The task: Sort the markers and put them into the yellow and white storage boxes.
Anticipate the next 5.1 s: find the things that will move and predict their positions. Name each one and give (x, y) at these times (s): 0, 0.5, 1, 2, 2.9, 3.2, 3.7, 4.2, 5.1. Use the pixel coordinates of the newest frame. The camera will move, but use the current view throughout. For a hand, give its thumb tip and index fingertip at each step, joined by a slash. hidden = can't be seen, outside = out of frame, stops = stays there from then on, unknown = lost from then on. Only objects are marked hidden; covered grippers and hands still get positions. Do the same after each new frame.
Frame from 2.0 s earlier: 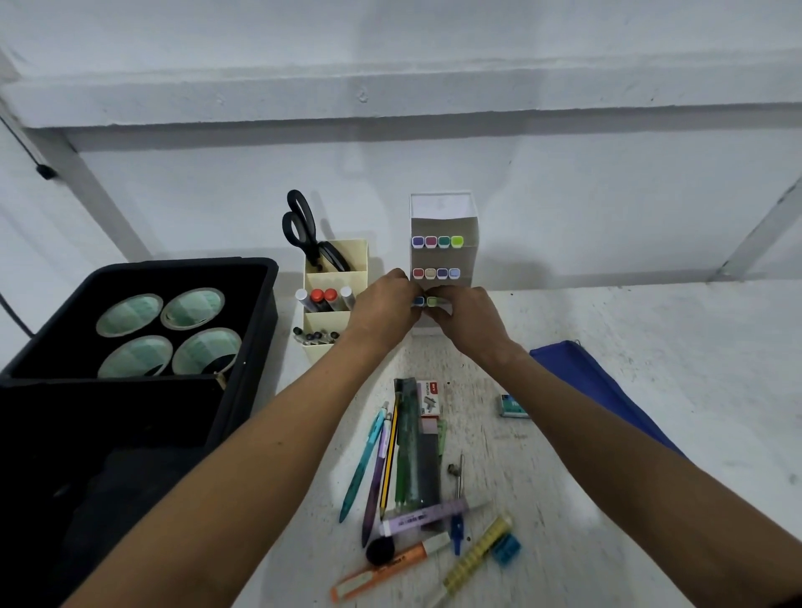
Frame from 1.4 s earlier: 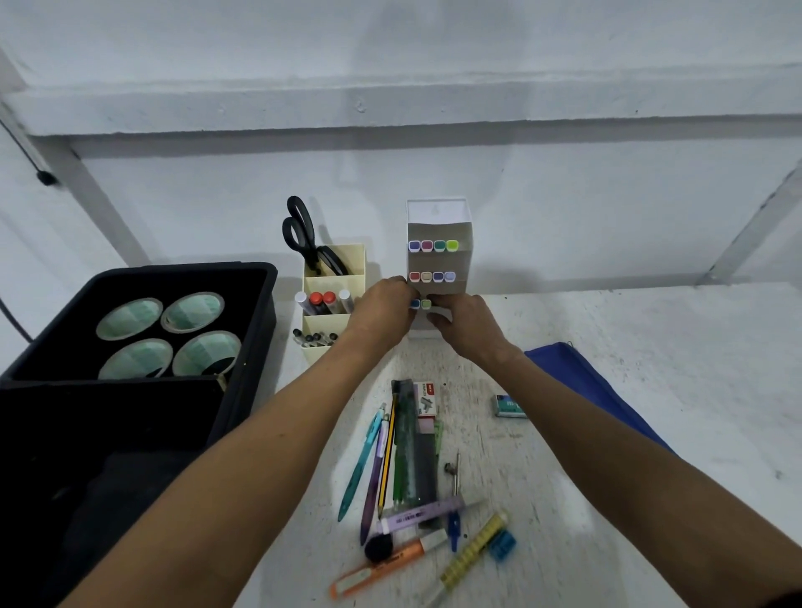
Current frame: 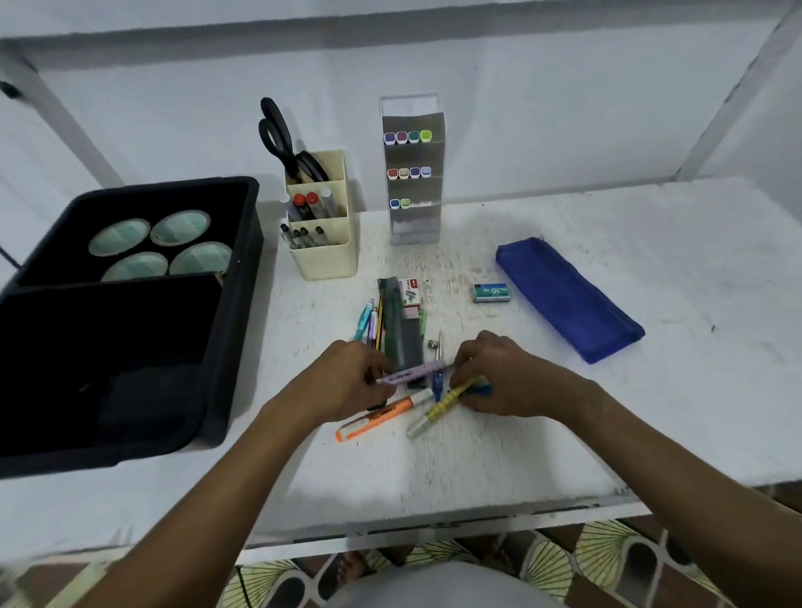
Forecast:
lilac highlighter: (412, 372) (392, 270) (392, 189) (418, 202) (410, 206) stops
yellow highlighter: (445, 404) (447, 282) (462, 208) (436, 203) (421, 203) stops
left hand: (396, 385)/(399, 370) (368, 270)/(372, 260) (384, 188)/(377, 200) (416, 199)/(421, 201) (407, 205)/(410, 185) (410, 200)/(411, 191) (408, 211)/(408, 191) (408, 207)/(412, 189) (378, 300)/(372, 278)
right hand: (456, 397)/(450, 390) (466, 284)/(450, 276) (475, 215)/(473, 208) (421, 202)/(418, 197) (424, 211)/(417, 195) (425, 208)/(422, 196) (423, 211)/(414, 197) (420, 210)/(414, 199) (394, 345)/(391, 331)

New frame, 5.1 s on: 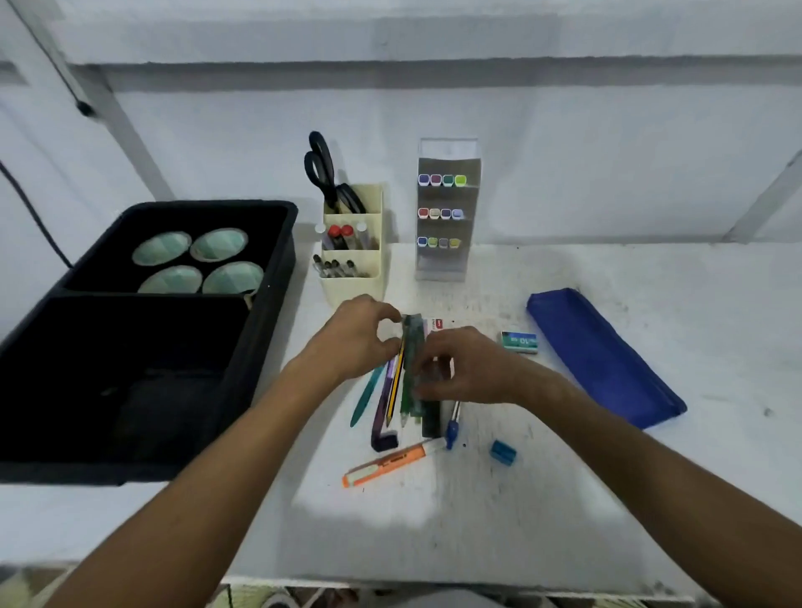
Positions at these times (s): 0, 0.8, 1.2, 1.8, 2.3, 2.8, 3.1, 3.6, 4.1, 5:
orange highlighter: (392, 463) (396, 447) (452, 360) (465, 338) (466, 277) (476, 272) (492, 245) (484, 228) (469, 244) (466, 243)
left hand: (402, 338)/(398, 314) (373, 383)/(368, 359) (382, 354)/(381, 334) (390, 351)/(382, 337) stops
right hand: (414, 390)/(411, 374) (410, 446)/(401, 431) (455, 370)/(443, 353) (481, 351)/(453, 338) (471, 283)/(460, 274) (472, 270)/(486, 224) (490, 242)/(495, 210) (485, 230)/(487, 217) (463, 248)/(463, 234) (466, 251)/(466, 239)

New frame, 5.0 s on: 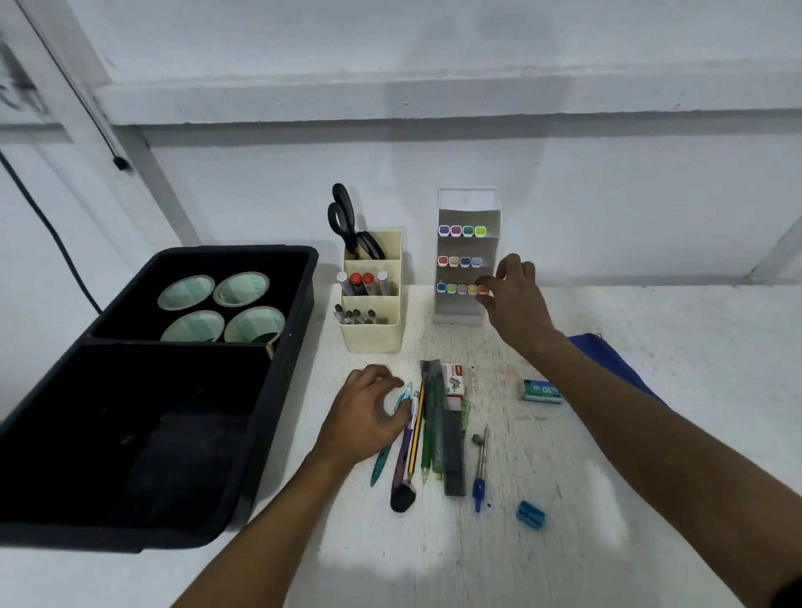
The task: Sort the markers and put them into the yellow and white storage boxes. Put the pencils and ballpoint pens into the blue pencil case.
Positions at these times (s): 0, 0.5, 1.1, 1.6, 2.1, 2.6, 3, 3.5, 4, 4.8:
blue mesh pencil case: (612, 366) (612, 366) (612, 366) (613, 440) (614, 454) (597, 473) (597, 430) (614, 463) (619, 468) (618, 473)
translucent gray ruler: (432, 411) (432, 411) (432, 411) (432, 411) (432, 411) (432, 411) (432, 411) (440, 423) (538, 431) (554, 429)
left hand: (410, 402)/(402, 380) (411, 401)/(402, 382) (422, 388)/(413, 365) (521, 397)/(512, 372) (550, 398)/(538, 384) (547, 369)/(549, 375) (507, 340)/(498, 359) (447, 398)/(422, 399) (529, 391)/(526, 406) (430, 394)/(429, 379)
right hand: (484, 297)/(484, 285) (489, 305)/(486, 280) (561, 400)/(567, 380) (574, 413)/(574, 404) (593, 404)/(592, 384) (558, 401)/(549, 375) (603, 384)/(588, 361) (570, 384)/(569, 361) (568, 381)/(560, 360) (575, 381)/(566, 364)

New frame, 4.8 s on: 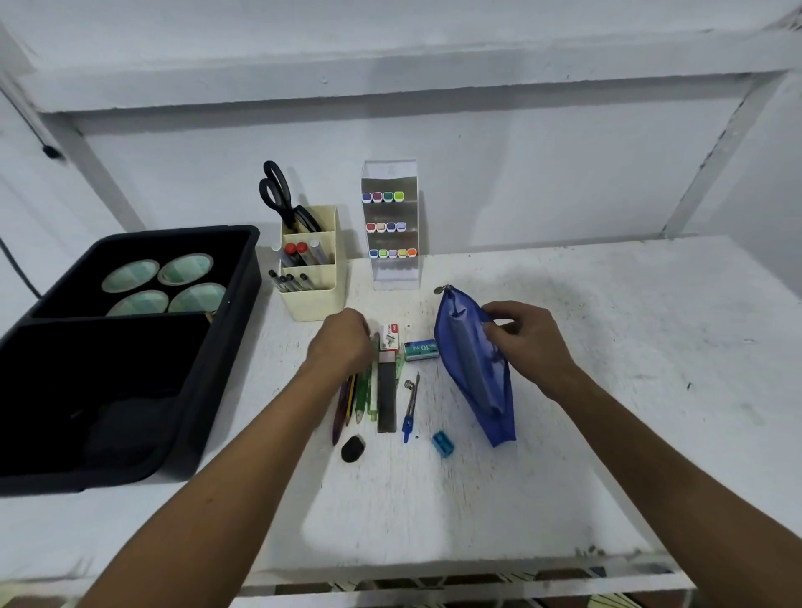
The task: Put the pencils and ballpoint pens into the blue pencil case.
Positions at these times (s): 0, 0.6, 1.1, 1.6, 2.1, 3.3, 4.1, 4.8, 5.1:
yellow and black pencil: (350, 399) (350, 376) (365, 324) (444, 364) (478, 367) (478, 367) hidden hidden hidden
dark flat pencil-lead case: (387, 391) (387, 391) (387, 391) (387, 391) (387, 391) (381, 343) (475, 364) stops
green transparent protractor: (399, 367) (399, 367) (399, 367) (399, 367) (399, 367) (399, 367) (399, 367) (378, 377) (381, 378)
left hand: (364, 347)/(365, 335) (355, 365)/(349, 357) (370, 319)/(361, 334) (451, 351)/(441, 362) (399, 331)/(400, 321) (391, 349)/(378, 361) (443, 335)/(443, 331) (404, 382)/(371, 368) (413, 382)/(377, 361)
right hand: (486, 321)/(480, 308) (474, 332)/(469, 317) (479, 328)/(475, 314) (484, 329)/(481, 314) (486, 326)/(480, 313) (481, 327)/(476, 316) (487, 331)/(482, 318) (477, 327)/(475, 314) (480, 327)/(477, 314)

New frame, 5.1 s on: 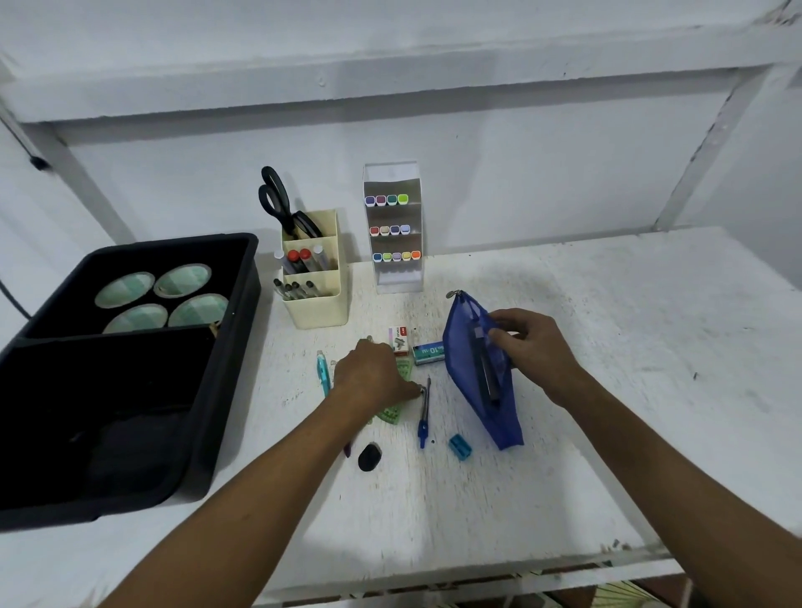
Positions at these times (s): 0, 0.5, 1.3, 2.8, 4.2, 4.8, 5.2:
blue mesh pencil case: (481, 369) (485, 367) (483, 367) (483, 366) (453, 361) (453, 360) (465, 363)
green transparent protractor: (397, 385) (403, 323) (463, 356) hidden hidden hidden hidden
dark green mechanical pencil: (371, 406) (371, 406) (372, 398) (466, 361) hidden hidden hidden
teal ballpoint pen: (323, 374) (323, 374) (323, 374) (323, 374) (326, 396) (353, 365) (457, 353)
left hand: (425, 386)/(387, 366) (405, 330)/(392, 344) (397, 331)/(395, 333) (468, 332)/(453, 342) (321, 370)/(310, 379) (367, 339)/(355, 344) (462, 331)/(451, 330)
right hand: (491, 327)/(486, 315) (498, 326)/(491, 314) (498, 324)/(488, 315) (498, 324)/(491, 311) (464, 325)/(456, 314) (470, 319)/(462, 310) (486, 324)/(478, 312)

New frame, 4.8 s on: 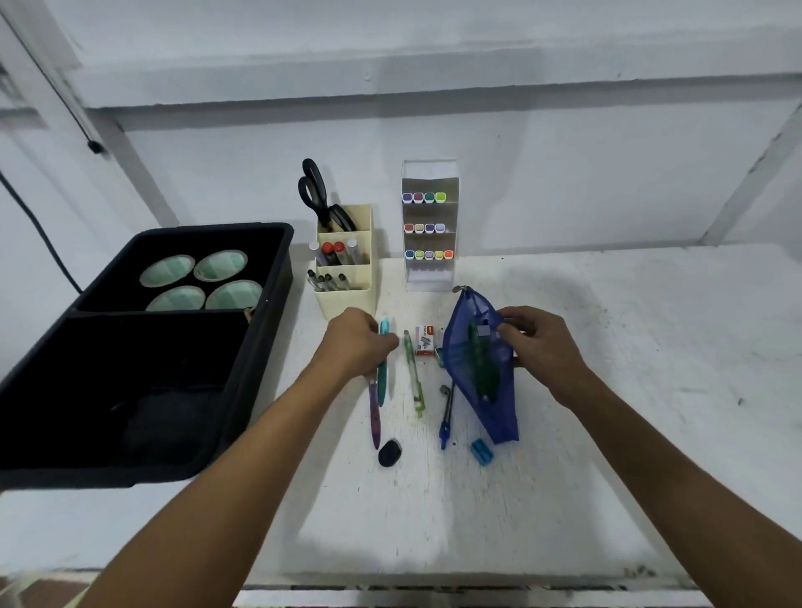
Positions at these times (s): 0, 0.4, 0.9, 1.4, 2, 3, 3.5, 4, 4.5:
blue mesh pencil case: (480, 364) (492, 368) (486, 366) (475, 368) (483, 368) (496, 368) stops
teal ballpoint pen: (382, 361) (490, 358) (502, 359) stops
purple ballpoint pen: (373, 409) (373, 409) (373, 409) (370, 402) (413, 348) (493, 360) stops
light green and white pen: (414, 374) (414, 374) (414, 374) (414, 374) (414, 374) (419, 383) (407, 373) (464, 336) (483, 361)
left hand: (394, 336)/(383, 340) (492, 335)/(480, 333) (453, 327)/(443, 315) (380, 374)/(362, 386) (425, 327)/(419, 319) (419, 337)/(414, 330) (415, 370)/(406, 369) (469, 324)/(459, 337) (485, 332)/(482, 343)
right hand: (501, 324)/(492, 314) (517, 329)/(509, 317) (509, 329)/(501, 319) (490, 331)/(486, 317) (506, 331)/(500, 320) (529, 334)/(519, 324) stops

